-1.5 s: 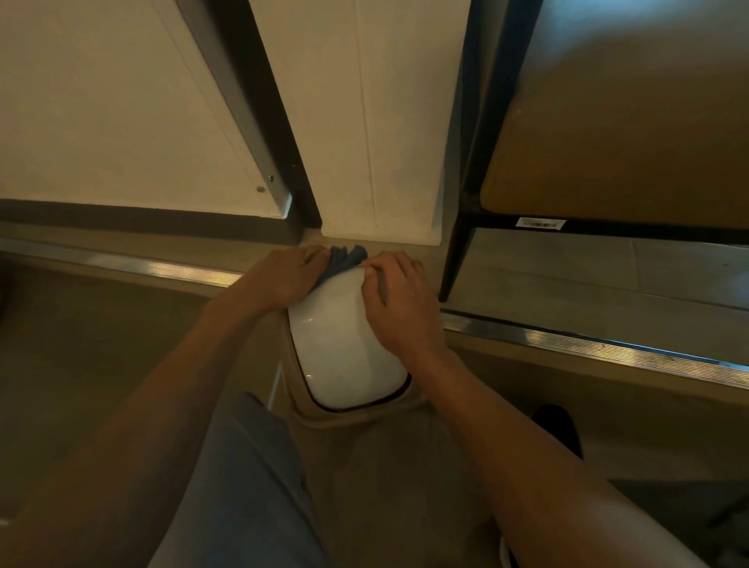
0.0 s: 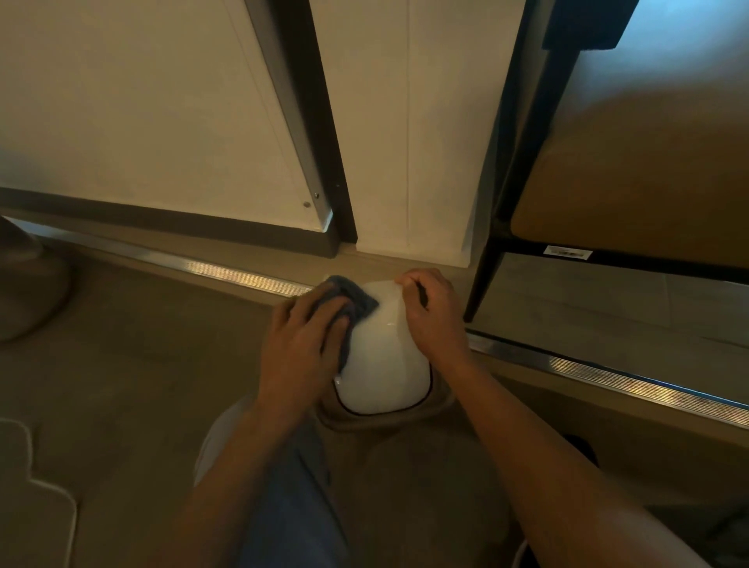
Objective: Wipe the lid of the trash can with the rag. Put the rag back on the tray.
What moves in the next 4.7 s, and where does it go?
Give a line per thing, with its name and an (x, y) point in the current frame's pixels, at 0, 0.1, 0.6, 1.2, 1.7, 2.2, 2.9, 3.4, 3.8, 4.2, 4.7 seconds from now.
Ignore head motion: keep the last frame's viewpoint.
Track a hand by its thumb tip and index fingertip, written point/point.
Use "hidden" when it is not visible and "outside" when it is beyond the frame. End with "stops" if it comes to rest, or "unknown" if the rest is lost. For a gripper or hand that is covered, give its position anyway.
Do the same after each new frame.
blue rag: (345, 307) (364, 293) (364, 334) (359, 326) (360, 321) (384, 227) hidden hidden hidden hidden hidden
left hand: (340, 320)/(341, 304) (362, 296)/(360, 283) (334, 328)/(339, 298) (362, 344)/(346, 316) (349, 308)/(346, 292) (354, 191)/(355, 176) unknown
right hand: (406, 282)/(398, 286) (408, 282)/(399, 286) (409, 282)/(399, 281) (372, 330)/(379, 297) (355, 333)/(358, 286) (407, 224)/(404, 211) unknown

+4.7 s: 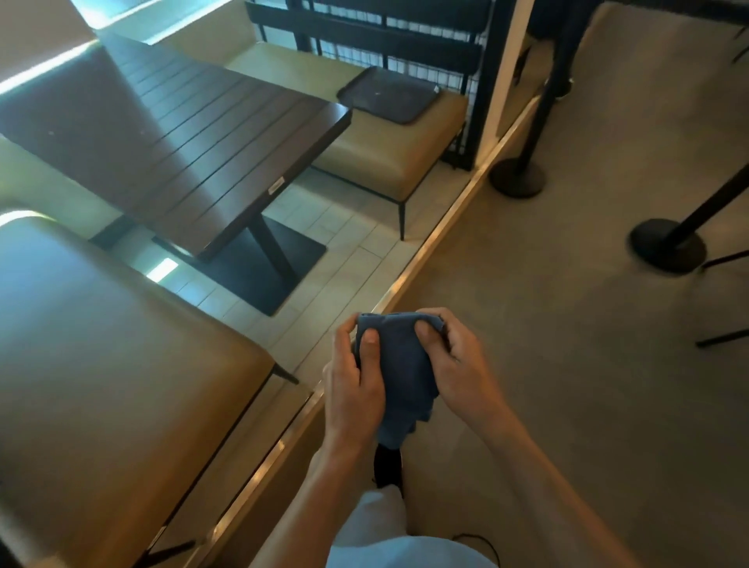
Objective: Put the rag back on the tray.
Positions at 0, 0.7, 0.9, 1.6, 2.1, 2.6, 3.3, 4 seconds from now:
blue rag: (403, 369) (474, 189) (504, 145) (499, 65) (466, 26) (449, 16) (413, 60) (399, 99)
left hand: (372, 330)/(371, 314) (455, 165)/(453, 155) (485, 128)/(486, 119) (481, 53)/(479, 51) (448, 19)/(446, 21) (433, 12)/(430, 13) (401, 57)/(396, 62) (380, 92)/(377, 100)
right hand: (420, 320)/(407, 321) (488, 162)/(479, 162) (514, 123)/(505, 125) (503, 49)/(496, 52) (469, 8)/(463, 15) (444, 4)/(441, 10) (407, 51)/(405, 57) (387, 86)/(385, 90)

